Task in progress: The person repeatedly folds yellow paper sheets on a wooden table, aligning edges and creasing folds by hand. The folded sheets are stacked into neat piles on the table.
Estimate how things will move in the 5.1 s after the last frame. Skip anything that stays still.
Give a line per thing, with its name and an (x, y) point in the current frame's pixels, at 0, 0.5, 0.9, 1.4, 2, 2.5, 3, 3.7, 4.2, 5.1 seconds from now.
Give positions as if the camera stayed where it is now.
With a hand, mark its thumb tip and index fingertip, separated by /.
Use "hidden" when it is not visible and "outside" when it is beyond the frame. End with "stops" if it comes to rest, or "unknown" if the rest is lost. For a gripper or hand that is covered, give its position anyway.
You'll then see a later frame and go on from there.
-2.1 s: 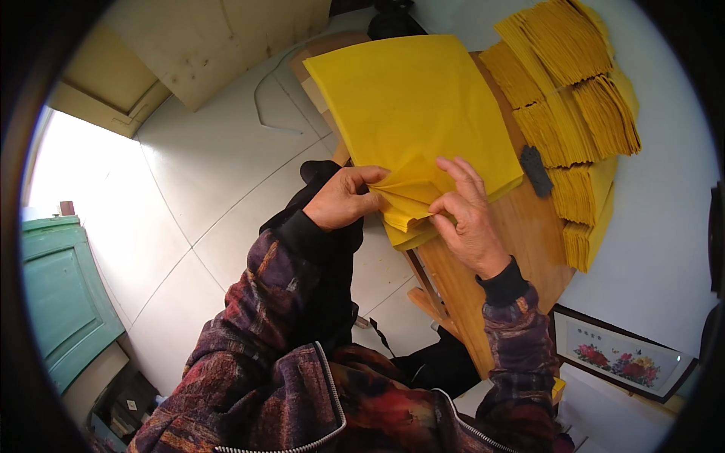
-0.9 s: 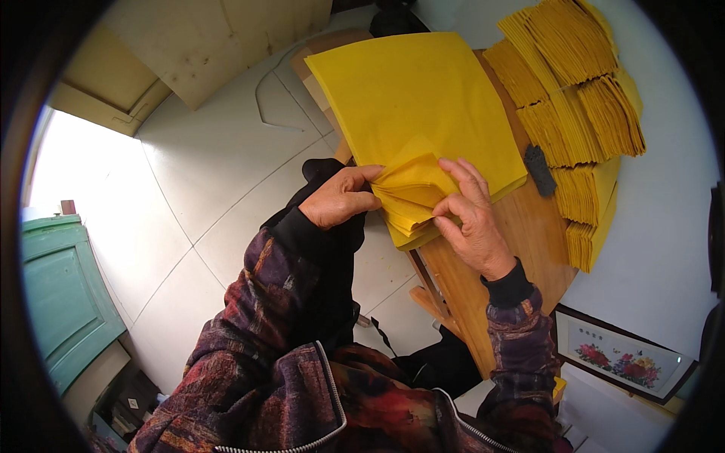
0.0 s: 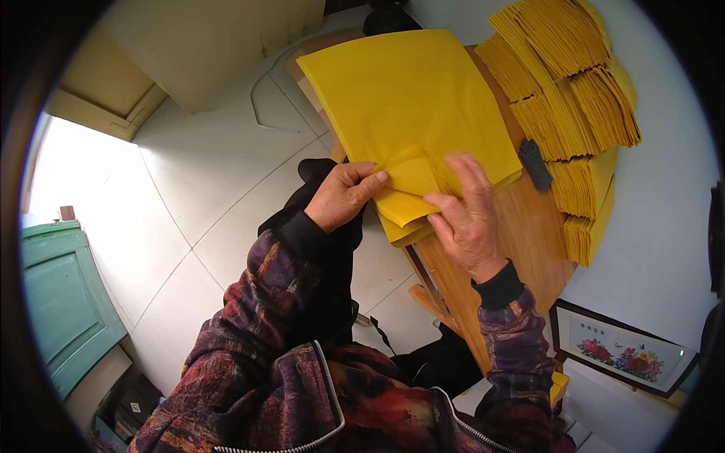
left hand: (384, 174)/(392, 181) (386, 180)/(396, 179) (377, 199)/(398, 182) (376, 182)/(379, 187) (380, 177)/(382, 185) (385, 175)/(393, 179) (385, 180)/(393, 181) (386, 190)/(397, 181) (382, 174)/(390, 181) (384, 190)/(398, 182)
right hand: (436, 213)/(435, 202) (434, 212)/(433, 211) (434, 211)/(437, 209) (458, 211)/(463, 200) (528, 184)/(533, 174) (427, 223)/(423, 209) (433, 214)/(434, 209) (434, 214)/(437, 209) (433, 217)/(431, 204) (433, 213)/(433, 203)

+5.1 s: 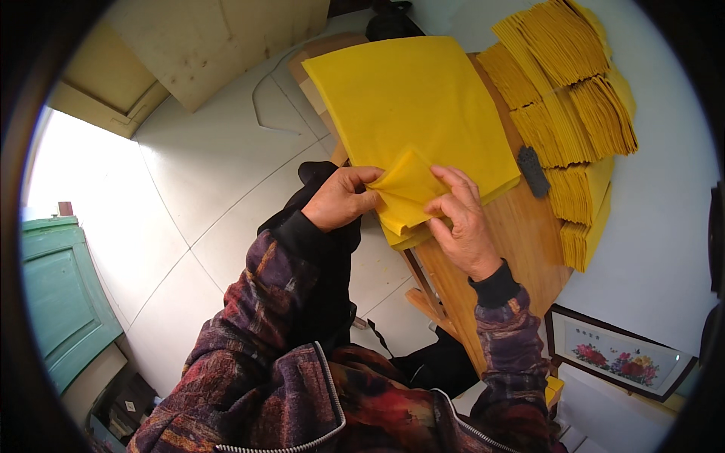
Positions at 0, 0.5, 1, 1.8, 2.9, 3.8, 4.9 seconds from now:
left hand: (385, 195)/(398, 186) (384, 177)/(392, 183) (378, 202)/(399, 187) (386, 180)/(394, 184) (375, 210)/(396, 182) (385, 180)/(391, 184) (383, 179)/(388, 185)
right hand: (433, 218)/(434, 208) (430, 221)/(431, 218) (434, 216)/(435, 215) (427, 221)/(428, 217) (432, 216)/(436, 216) (432, 221)/(437, 208) (525, 178)/(530, 179)

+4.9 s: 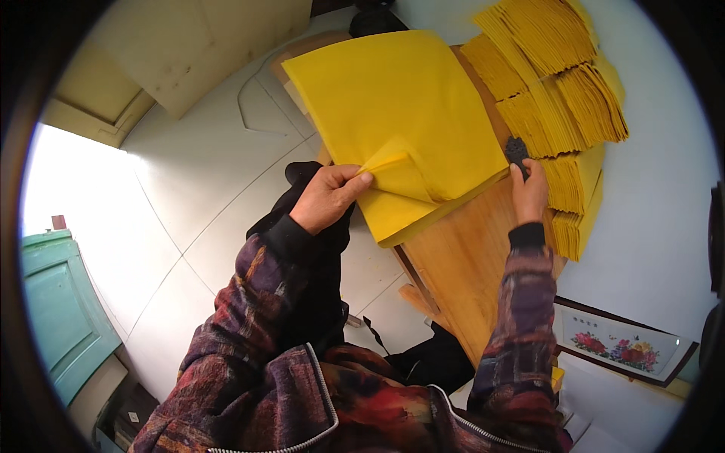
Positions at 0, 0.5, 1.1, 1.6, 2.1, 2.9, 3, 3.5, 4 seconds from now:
left hand: (368, 177)/(374, 182) (371, 177)/(379, 181) (370, 178)/(378, 181) (371, 182)/(381, 182) (364, 200)/(383, 184) (371, 179)/(379, 184) (372, 182)/(381, 184) (367, 198)/(385, 183) (370, 180)/(377, 182)
right hand: (514, 169)/(519, 170) (412, 225)/(409, 211) (418, 223)/(413, 213) (418, 215)/(419, 210) (419, 214)/(422, 208) (418, 216)/(416, 211) (419, 215)/(417, 210) (420, 213)/(423, 209) (419, 224)/(427, 201)

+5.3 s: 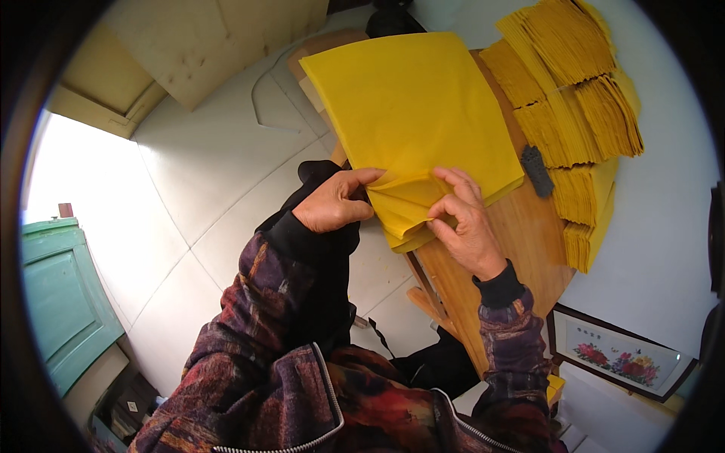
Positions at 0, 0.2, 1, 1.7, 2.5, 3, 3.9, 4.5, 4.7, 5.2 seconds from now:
bunch of yellow paper sheets: (408, 114) (412, 116) (425, 117) (447, 140) (495, 271) (498, 278) (491, 283) (487, 273) stops
left hand: (383, 201)/(401, 187) (380, 202)/(397, 186) (371, 197)/(386, 185) (370, 190)/(362, 126) (352, 167)/(344, 111) (422, 292)/(461, 279) (445, 251)/(460, 218) (439, 226)/(451, 193) (439, 229)/(453, 195) (439, 222)/(455, 192)
right hand: (434, 221)/(440, 219) (432, 222)/(438, 217) (418, 205)/(422, 191) (452, 219)/(453, 217) (491, 335)/(495, 333) (485, 340)/(493, 334) (499, 337)/(506, 335) (500, 325)/(503, 328) (503, 324)/(507, 326) (505, 325)/(510, 326)

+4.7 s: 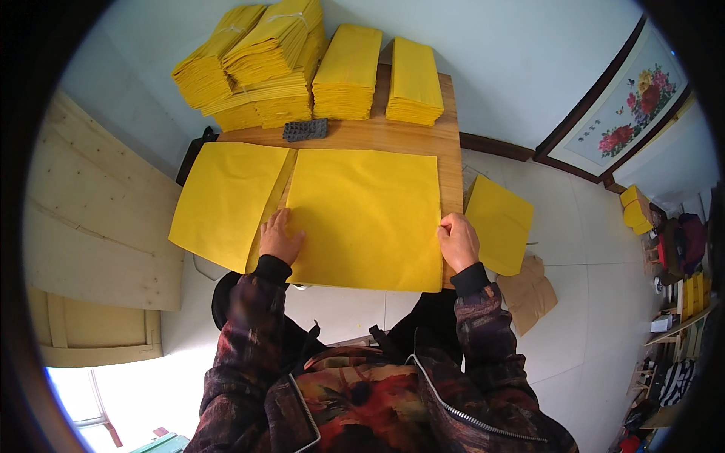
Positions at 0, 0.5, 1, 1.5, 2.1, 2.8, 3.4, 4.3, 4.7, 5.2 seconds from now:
left hand: (300, 235)/(285, 210) (299, 230)/(287, 206) (352, 298)/(352, 265) (297, 225)/(285, 208) (289, 224)/(279, 210) (291, 224)/(281, 209) (313, 257)/(304, 231) (352, 272)/(350, 255) (367, 275)/(355, 256) (361, 272)/(351, 257)
right hand: (440, 229)/(446, 226) (439, 228)/(445, 223) (399, 286)/(400, 271) (448, 251)/(452, 248) (443, 257)/(448, 255) (444, 256)/(451, 253) (437, 264)/(442, 253) (386, 260)/(386, 258) (373, 270)/(375, 255) (367, 282)/(381, 269)

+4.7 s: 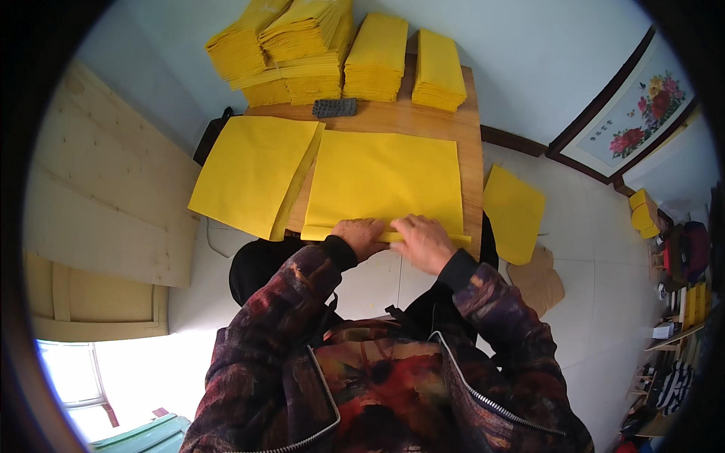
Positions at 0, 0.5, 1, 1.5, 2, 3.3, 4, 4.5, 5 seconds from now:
bunch of yellow paper sheets: (387, 188) (392, 192) (395, 198) (398, 203) (395, 202) (394, 237) (382, 251) stops
left hand: (390, 248)/(378, 229) (383, 245)/(375, 229) (380, 243)/(381, 225) (377, 246)/(372, 230) (375, 256)/(374, 240) (372, 261)/(368, 248) (361, 269)/(369, 252) (354, 266)/(362, 248) (353, 257)/(361, 238)
right hand: (396, 241)/(399, 228) (391, 253)/(404, 242) (401, 256)/(405, 241) (410, 246)/(410, 236) (413, 231)/(412, 225) (416, 241)/(420, 225) (419, 264)/(415, 239) (410, 275)/(411, 251) (408, 293)/(406, 277)

